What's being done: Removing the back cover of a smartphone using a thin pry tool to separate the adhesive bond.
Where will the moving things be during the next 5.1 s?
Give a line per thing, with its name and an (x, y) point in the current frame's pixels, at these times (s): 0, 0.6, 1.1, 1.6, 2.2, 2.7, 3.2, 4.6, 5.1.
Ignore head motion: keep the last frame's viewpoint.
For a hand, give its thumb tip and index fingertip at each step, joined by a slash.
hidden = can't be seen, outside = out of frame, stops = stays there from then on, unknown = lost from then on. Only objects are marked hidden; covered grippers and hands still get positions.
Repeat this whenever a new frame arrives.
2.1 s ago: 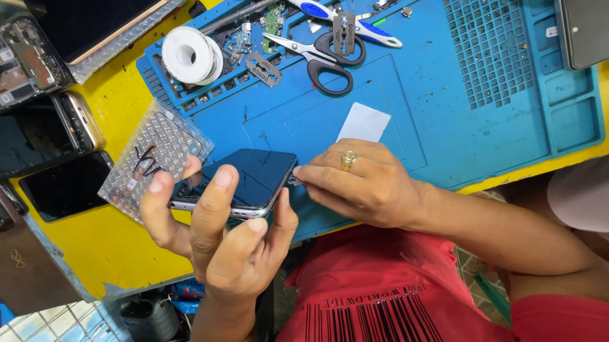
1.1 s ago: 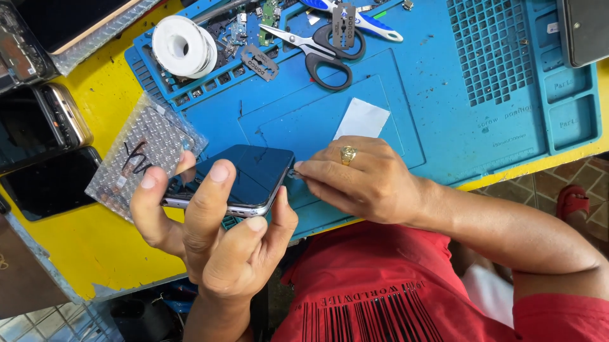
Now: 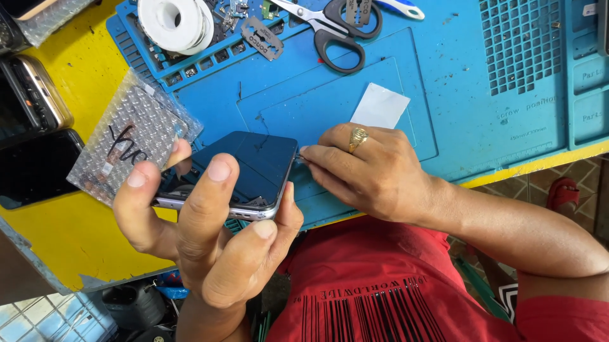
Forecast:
smartphone body: (236, 175) (236, 172) (242, 171) (239, 175) (238, 171) (240, 171) (243, 171) (333, 164) (288, 188)
light blue phone back cover: hidden hidden hidden hidden hidden hidden hidden (266, 143) (285, 169)
razor blade pry tool: (301, 155) (300, 155) (300, 154) (301, 154) (299, 152) (301, 152) (301, 152) (400, 98) (381, 134)
left hand: (283, 191)/(259, 228) (282, 188)/(265, 222) (265, 174)/(238, 204) (281, 188)/(265, 224) (282, 189)/(262, 223) (281, 187)/(265, 223) (285, 187)/(263, 225) (307, 199)/(321, 181) (264, 189)/(297, 180)
right hand: (309, 164)/(305, 151) (311, 163)/(307, 150) (309, 162)/(304, 150) (313, 161)/(307, 151) (310, 160)/(306, 149) (312, 163)/(308, 148) (308, 160)/(317, 156) (398, 113)/(392, 119) (369, 174)/(361, 167)

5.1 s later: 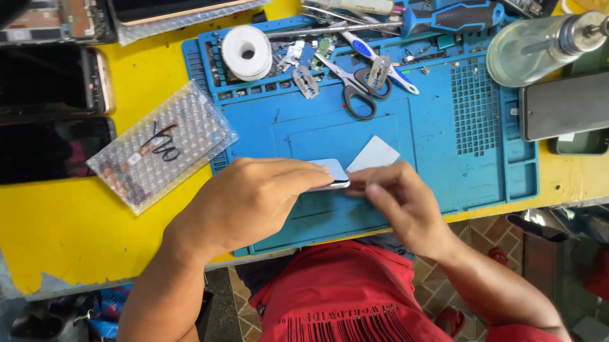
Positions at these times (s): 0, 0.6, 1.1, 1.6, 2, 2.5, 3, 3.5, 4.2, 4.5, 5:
smartphone body: (319, 186) (336, 182) (336, 175) (337, 173) (335, 172) (330, 171) (330, 170) (328, 170) (306, 195) (252, 228) (238, 251)
light blue phone back cover: (319, 171) (288, 163) (283, 156) (285, 154) (285, 153) (284, 152) (284, 151) (284, 152) (307, 181) (279, 209) (274, 219)
razor blade pry tool: (391, 156) (373, 182) (356, 181) (357, 171) (355, 165) (352, 164) (347, 158) (348, 156) (334, 193) (327, 213) (311, 255)
left hand: (298, 185)/(328, 180) (315, 192)/(331, 186) (316, 182)/(329, 178) (324, 178)/(330, 175) (327, 181)/(331, 177) (326, 177)/(330, 176) (328, 179)/(329, 177) (325, 180)/(327, 176) (255, 185)/(284, 189) (276, 235)/(264, 188) (265, 260)/(248, 220)
right hand: (374, 189)/(367, 185) (380, 183)/(371, 169) (370, 180)/(361, 167) (367, 170)/(359, 159) (367, 167)/(359, 156) (363, 168)/(356, 155) (359, 161)/(352, 149) (366, 161)/(355, 146) (358, 201)/(353, 196) (314, 241)/(312, 234) (325, 256)/(312, 244)

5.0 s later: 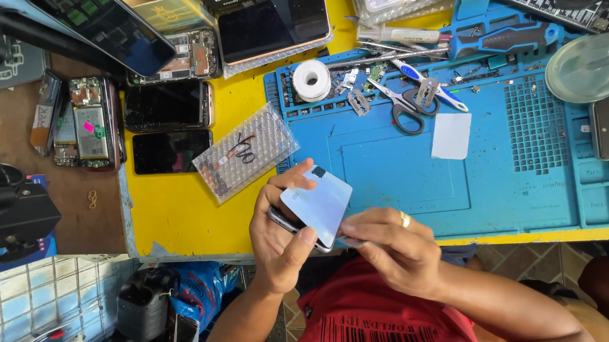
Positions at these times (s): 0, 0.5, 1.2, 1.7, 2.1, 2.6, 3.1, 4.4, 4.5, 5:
smartphone body: (290, 222) (301, 226) (303, 224) (309, 225) (307, 223) (306, 220) (306, 219) (299, 208) (300, 205) (315, 189)
light blue phone back cover: (319, 202) (328, 202) (330, 199) (332, 194) (329, 192) (328, 189) (329, 187) (330, 188) (334, 187) (341, 172)
razor blade pry tool: (348, 240) (357, 261) (360, 251) (358, 244) (356, 240) (353, 233) (354, 223) (360, 213) (361, 214) (362, 208)
left hand: (309, 230)/(300, 203) (327, 232)/(308, 226) (329, 228)/(307, 226) (334, 223)/(310, 228) (330, 219)/(304, 225) (329, 215)/(302, 225) (330, 213)/(302, 228) (362, 221)/(340, 226) (361, 214)/(336, 235) (356, 209)/(341, 221)
right hand: (361, 244)/(350, 231) (372, 272)/(364, 249) (373, 264)/(365, 241) (366, 250)/(363, 234) (364, 249)/(361, 231) (359, 239)/(358, 225) (362, 229)/(360, 215) (368, 216)/(366, 203) (368, 217)/(367, 204) (373, 216)/(367, 201)

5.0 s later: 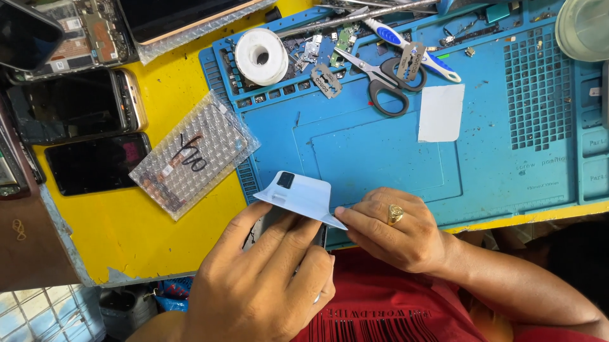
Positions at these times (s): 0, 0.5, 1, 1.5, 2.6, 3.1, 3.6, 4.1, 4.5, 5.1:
smartphone body: (266, 228) (278, 218) (281, 213) (285, 210) hidden (288, 200) (288, 201) (289, 203) (288, 205) hidden
light blue phone back cover: (300, 198) (305, 189) (306, 185) (306, 179) (295, 205) (305, 176) (302, 174) (303, 172) (301, 174) (273, 240)
razor blade pry tool: (335, 219) (336, 213) (335, 213) (335, 204) (337, 200) (335, 201) (335, 195) (332, 193) (346, 177) (366, 154)
left hand: (323, 252)/(306, 265) (320, 249)/(307, 265) (321, 250)/(310, 261) (319, 253)/(308, 258) (318, 256)/(323, 236) (321, 247)/(318, 248) (319, 256)/(318, 248) (319, 258)/(320, 248) (317, 262)/(314, 250) (290, 277)/(300, 267)
right hand: (349, 227)/(340, 210) (351, 216)/(343, 203) (350, 218)/(346, 208) (347, 211)/(346, 199) (354, 207)/(351, 193) (350, 205)/(346, 190) (349, 202)/(348, 189) (343, 197)/(350, 200) (348, 200)/(340, 186) (310, 223)/(294, 189)

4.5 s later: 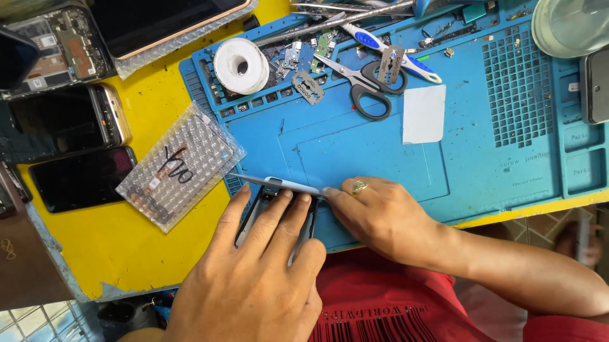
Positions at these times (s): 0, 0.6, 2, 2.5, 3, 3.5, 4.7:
smartphone body: (272, 217) hidden (258, 230) (259, 224) (258, 222) (258, 222) (285, 220)
light blue phone back cover: (284, 184) (269, 243) (316, 115) (311, 108) (273, 95) (247, 92) (164, 149)
razor blade pry tool: (333, 182) (351, 158) stops
left hand: (303, 272)/(299, 261) (278, 288)/(288, 277) (269, 281)/(282, 269) (261, 271)/(278, 256) (260, 269)/(276, 253) (261, 268)/(276, 254) (292, 278)/(301, 256)
right hand: (335, 205)/(327, 192) (297, 231)/(279, 199) (298, 165)/(339, 180) (297, 157)/(349, 167) (282, 142)/(293, 145) (268, 127)/(265, 120) (180, 142)/(174, 120)

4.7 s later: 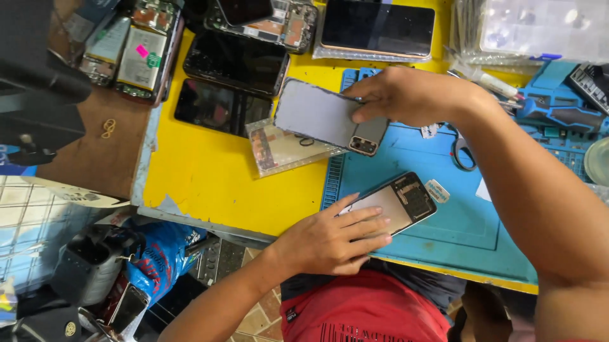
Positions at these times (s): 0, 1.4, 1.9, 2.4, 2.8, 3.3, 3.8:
smartphone body: (388, 207) (404, 205) (426, 210) (421, 212) (443, 167) (442, 156) (431, 161)
light blue phone back cover: (329, 117) (291, 153) stops
razor blade pry tool: (437, 191) (434, 188) (502, 156) (508, 161) stops
thin metal pin tool: hidden hidden hidden hidden (548, 77) (525, 117) hidden
left hand: (370, 258)/(391, 240) (401, 240)/(395, 187) (397, 230)/(440, 188) (402, 227)/(415, 187) (440, 178)/(416, 170) (448, 157)/(471, 147) (423, 123)/(467, 146)
right hand: (359, 116)/(350, 103) (445, 196)/(439, 181) (501, 140)/(502, 142) (471, 89)/(478, 86) (547, 93)/(547, 81) (515, 128)/(508, 111) outside

